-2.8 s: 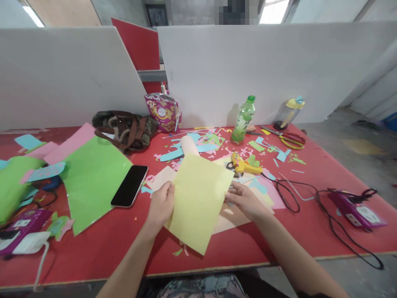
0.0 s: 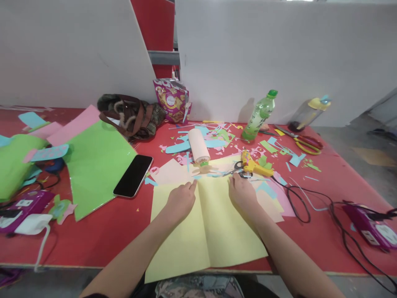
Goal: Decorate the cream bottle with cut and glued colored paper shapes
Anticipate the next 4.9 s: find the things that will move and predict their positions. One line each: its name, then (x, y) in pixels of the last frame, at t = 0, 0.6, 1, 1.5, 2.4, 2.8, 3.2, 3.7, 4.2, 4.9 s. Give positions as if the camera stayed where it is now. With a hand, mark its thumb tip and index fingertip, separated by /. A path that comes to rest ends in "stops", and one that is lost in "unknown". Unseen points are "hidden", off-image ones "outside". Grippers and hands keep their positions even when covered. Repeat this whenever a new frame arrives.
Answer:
yellow paper sheet: (205, 225) (206, 223) (206, 224) (206, 226) (207, 225) (207, 226) (208, 217) (210, 215) (211, 215) (214, 215)
left hand: (191, 193)/(195, 181) (195, 190)/(196, 180) (193, 191)/(195, 180) (190, 192)/(195, 181) (206, 216)/(197, 182) (205, 212)/(198, 181) (197, 197)/(197, 181) (208, 221)/(199, 183) (208, 220)/(199, 184) unknown
right hand: (232, 179)/(231, 180) (237, 177)/(237, 181) (237, 180)/(237, 184) (239, 184)/(237, 188) (239, 184)/(238, 191) (239, 186)/(245, 193) (241, 179)/(244, 187) (242, 184)/(242, 192) (243, 188)/(247, 196) (248, 197)/(252, 206)

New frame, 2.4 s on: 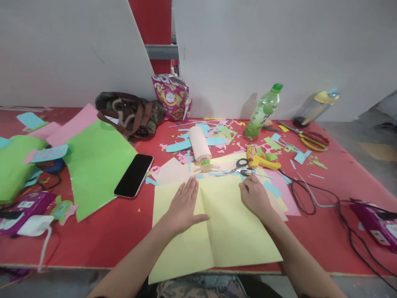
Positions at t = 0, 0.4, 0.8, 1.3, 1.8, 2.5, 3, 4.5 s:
yellow paper sheet: (209, 225) (209, 226) (210, 217) (212, 215) (214, 215) (216, 215) (215, 211) (248, 205)
left hand: (208, 216)/(199, 181) (207, 212)/(199, 180) (199, 197)/(198, 180) (210, 221)/(201, 182) (210, 220)/(200, 183) unknown
right hand: (242, 182)/(241, 190) (242, 185)/(248, 193) (244, 178)/(248, 187) (245, 183)/(245, 191) (246, 187)/(251, 196) (251, 197)/(256, 206) (252, 198)/(257, 205) (279, 209)/(271, 207)

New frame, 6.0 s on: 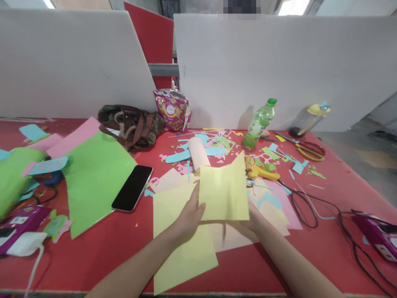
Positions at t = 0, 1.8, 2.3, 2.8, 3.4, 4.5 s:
yellow paper sheet: (224, 192) (214, 203) (214, 204) (215, 205) (216, 205) (217, 213)
right hand: (233, 196)/(230, 190) (221, 209)/(222, 185) (221, 210)/(221, 186) (222, 208)/(222, 188) (221, 208)/(218, 192) (229, 195)/(231, 199)

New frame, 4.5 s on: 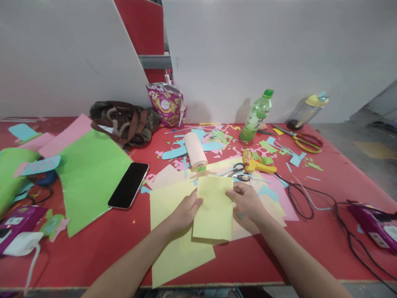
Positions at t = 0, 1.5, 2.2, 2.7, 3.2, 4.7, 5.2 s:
yellow paper sheet: (213, 208) (207, 191) (211, 199) (214, 206) (213, 209) (226, 239) (226, 242)
left hand: (206, 196)/(211, 190) (188, 183)/(199, 179) (201, 191)/(203, 182) (205, 197)/(208, 185) (205, 199)/(208, 189) (210, 207)/(209, 216) (210, 206)/(208, 216)
right hand: (226, 189)/(228, 193) (222, 196)/(225, 205) (222, 195)/(228, 199) (225, 190)/(230, 198) (227, 187)/(231, 194) (218, 199)/(218, 209) (216, 206)/(213, 210)

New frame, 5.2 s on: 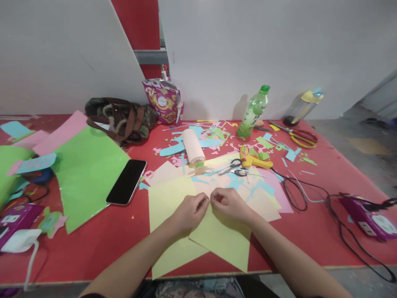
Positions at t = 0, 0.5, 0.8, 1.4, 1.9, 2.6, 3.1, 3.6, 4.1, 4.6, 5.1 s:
yellow paper sheet: (223, 233) (219, 232) (208, 217) (192, 198) (212, 227) (214, 226) (213, 227) (210, 228) (195, 195) (201, 188) (217, 201)
left hand: (207, 201)/(206, 210) (203, 196)/(204, 205) (192, 186)/(193, 194) (170, 172)/(173, 178) (202, 195)/(203, 201) (197, 200)/(199, 205) (199, 196)/(202, 195) (204, 199)/(207, 204) (180, 176)/(182, 181) (181, 177)/(183, 173) (213, 229)/(210, 182)
right hand: (214, 200)/(211, 204) (219, 202)/(215, 208) (223, 199)/(219, 204) (228, 185)/(227, 189) (214, 201)/(211, 207) (216, 203)/(214, 209) (217, 203)/(213, 209) (217, 202)/(212, 206) (228, 193)/(226, 198) (220, 194)/(218, 184) (229, 194)/(221, 185)

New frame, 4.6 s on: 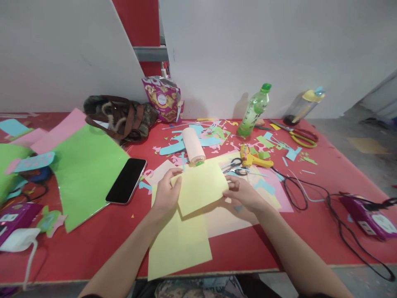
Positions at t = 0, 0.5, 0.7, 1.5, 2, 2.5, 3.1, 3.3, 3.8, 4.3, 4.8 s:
yellow paper sheet: (202, 187) (217, 201) (214, 203) (212, 205) (212, 212) (212, 213) (212, 212) (216, 209) (219, 208) (223, 194) (223, 192)
left hand: (181, 176)/(183, 172) (213, 228)/(210, 181) (217, 237)/(217, 183) (185, 183)/(182, 166) (202, 198)/(202, 187) (202, 196)/(202, 184) (202, 196)/(202, 184) (210, 212)/(205, 185) (213, 218)/(204, 184) (206, 199)/(198, 178) (207, 204)/(200, 181)
right hand: (221, 194)/(218, 183) (230, 194)/(221, 184) (223, 202)/(215, 193) (230, 177)/(237, 182) (228, 182)/(225, 176) (227, 180)/(225, 181) (231, 182)/(229, 173) (231, 179)/(228, 171) (234, 182)/(231, 172) (231, 180)/(230, 169) (233, 182)/(229, 172)

